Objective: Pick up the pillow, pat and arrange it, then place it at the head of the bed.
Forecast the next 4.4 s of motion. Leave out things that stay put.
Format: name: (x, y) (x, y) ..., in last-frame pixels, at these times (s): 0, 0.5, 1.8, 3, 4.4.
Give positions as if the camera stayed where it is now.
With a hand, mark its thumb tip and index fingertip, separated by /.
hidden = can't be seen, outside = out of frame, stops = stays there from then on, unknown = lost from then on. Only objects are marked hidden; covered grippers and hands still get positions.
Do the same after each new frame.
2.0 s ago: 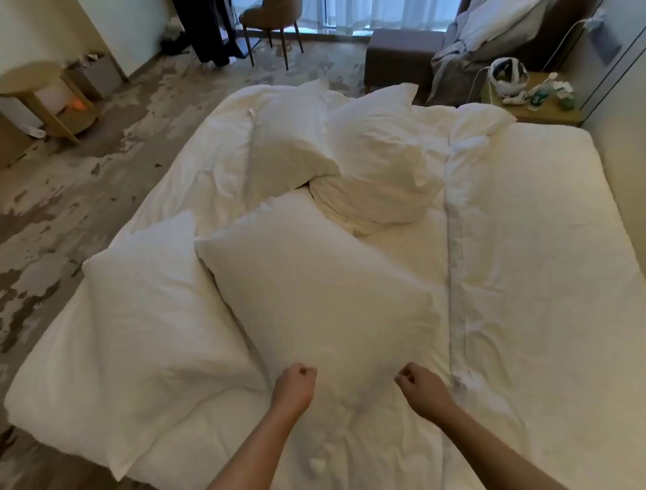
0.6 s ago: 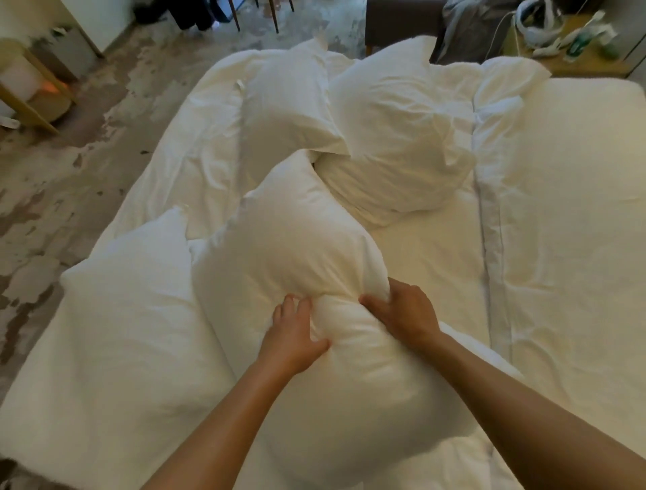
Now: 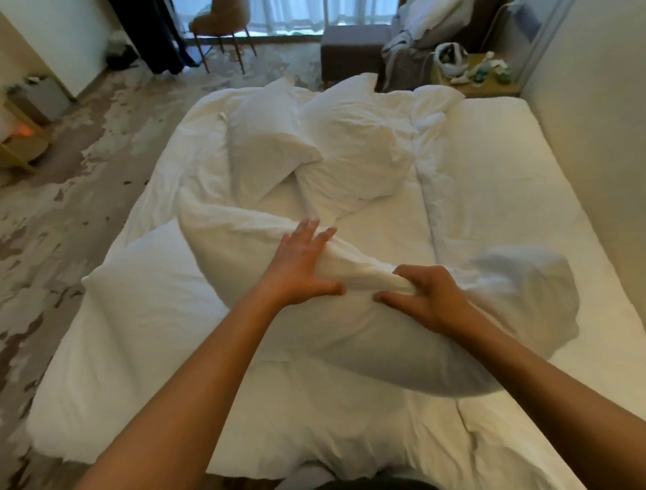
large white pillow: (373, 313) (396, 344) (398, 323) (386, 324) (448, 314)
left hand: (346, 288)/(333, 227) (392, 326)/(382, 303) (367, 265)/(364, 268) (332, 271)/(330, 268) (383, 197)/(379, 215)
right hand: (380, 292)/(394, 293) (456, 331)/(469, 312) (449, 272)/(447, 270) (486, 289)/(493, 298) outside

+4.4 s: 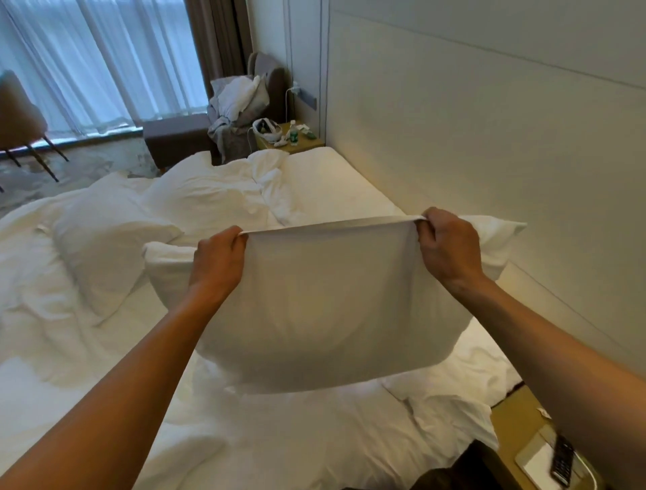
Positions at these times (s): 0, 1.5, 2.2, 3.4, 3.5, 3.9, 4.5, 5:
large white pillow: (331, 303) (399, 316) (388, 315) (484, 261) (482, 270) (474, 275) (435, 279) (450, 260)
left hand: (240, 232)/(243, 247) (362, 246)/(364, 257) (349, 234)/(349, 245) (457, 160)/(456, 168) (453, 174)/(451, 181) (450, 165)/(448, 174) (417, 174)/(415, 180) (444, 141)/(444, 150)
right hand: (422, 216)/(420, 226) (491, 250)/(503, 256) (477, 246)/(478, 255) (604, 213)/(600, 228) (593, 226)/(588, 241) (574, 229)/(572, 244) (523, 222)/(516, 232) (546, 200)/(542, 212)

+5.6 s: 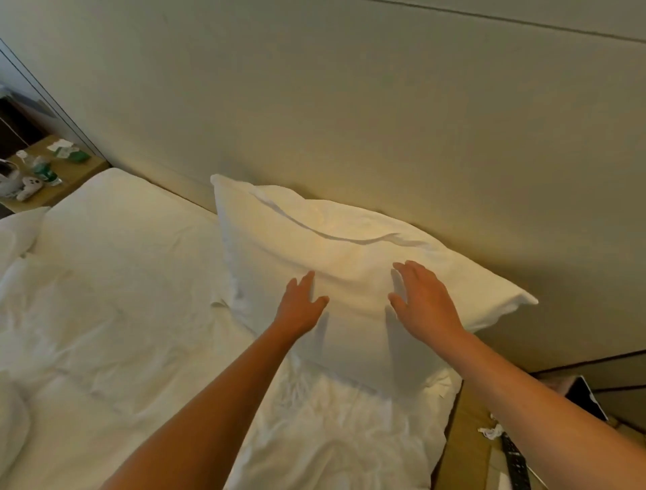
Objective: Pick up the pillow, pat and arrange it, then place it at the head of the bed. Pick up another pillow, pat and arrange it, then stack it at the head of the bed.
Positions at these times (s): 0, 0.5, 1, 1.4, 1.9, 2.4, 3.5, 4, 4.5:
large white pillow: (358, 283) (346, 286) (332, 261) stops
left hand: (326, 295)/(307, 271) (350, 295)/(322, 277) (333, 379)/(323, 372) outside unknown
right hand: (390, 293)/(398, 264) (390, 296)/(393, 268) (393, 366)/(385, 330) outside outside unknown

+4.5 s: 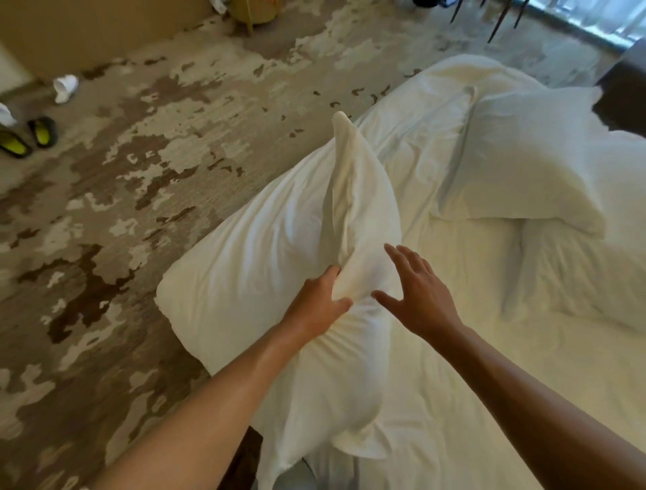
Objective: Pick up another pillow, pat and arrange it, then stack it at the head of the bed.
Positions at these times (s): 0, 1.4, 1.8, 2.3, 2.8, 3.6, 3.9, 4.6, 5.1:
smaller white pillow: (348, 298) outside (414, 468) (404, 440) (419, 445) (410, 451) outside outside outside
left hand: (353, 300)/(344, 274) (413, 416)/(385, 400) (401, 379)/(393, 387) (404, 345)/(392, 344) (413, 354)/(396, 355) (398, 346)/(381, 356) (469, 398)/(444, 402) outside outside
right hand: (372, 292)/(389, 242) (511, 466)/outside (495, 464)/(491, 473) (497, 433)/(505, 463) (534, 465)/(545, 487) outside outside unknown

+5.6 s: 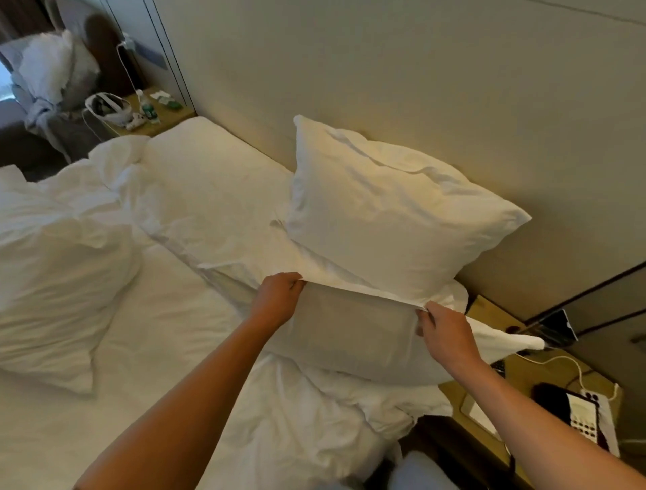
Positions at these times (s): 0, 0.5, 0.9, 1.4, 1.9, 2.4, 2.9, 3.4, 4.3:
smaller white pillow: (353, 331) (355, 308) (372, 281) (377, 267) (369, 272) (337, 235) (331, 246) (312, 250) (348, 231)
left hand: (300, 279)/(304, 289) (302, 248)/(305, 258) (329, 207)/(330, 215) (343, 189)/(344, 198) (323, 211)/(323, 222) (304, 186)/(293, 166) (308, 257)/(290, 232) (307, 270)/(278, 248) (356, 236)/(317, 227)
right hand: (422, 309)/(424, 328) (427, 281)/(425, 298) (450, 259)/(445, 274) (452, 252)/(447, 268) (433, 259)/(428, 274) (387, 220)/(386, 234) (320, 242)/(339, 218) (316, 233)/(312, 231) (360, 204)/(357, 203)

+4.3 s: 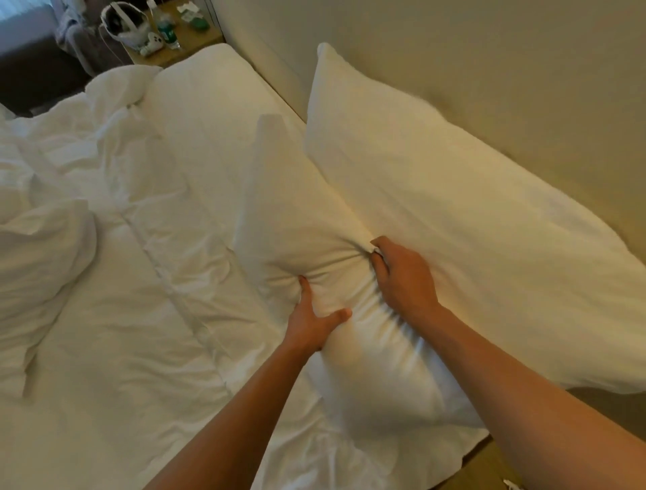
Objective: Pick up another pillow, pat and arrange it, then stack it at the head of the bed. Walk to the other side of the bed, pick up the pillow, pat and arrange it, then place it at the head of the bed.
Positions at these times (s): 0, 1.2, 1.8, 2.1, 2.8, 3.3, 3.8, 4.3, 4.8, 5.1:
smaller white pillow: (343, 293) (325, 299) (334, 302) (345, 291) (319, 296) (330, 296) (333, 302) (341, 306) (341, 306) hidden
left hand: (353, 307)/(300, 270) (357, 358)/(313, 316) (361, 354)/(306, 315) (366, 352)/(301, 306) (345, 402)/(302, 348) (326, 403)/(290, 343) (364, 400)/(323, 348) outside/(210, 461) outside unknown
right hand: (374, 253)/(371, 246) (379, 283)/(387, 296) (391, 278)/(401, 305) (391, 257)/(396, 280) (383, 369)/(391, 361) (403, 353)/(407, 360) (422, 319)/(430, 332) (335, 456)/(336, 436) outside unknown

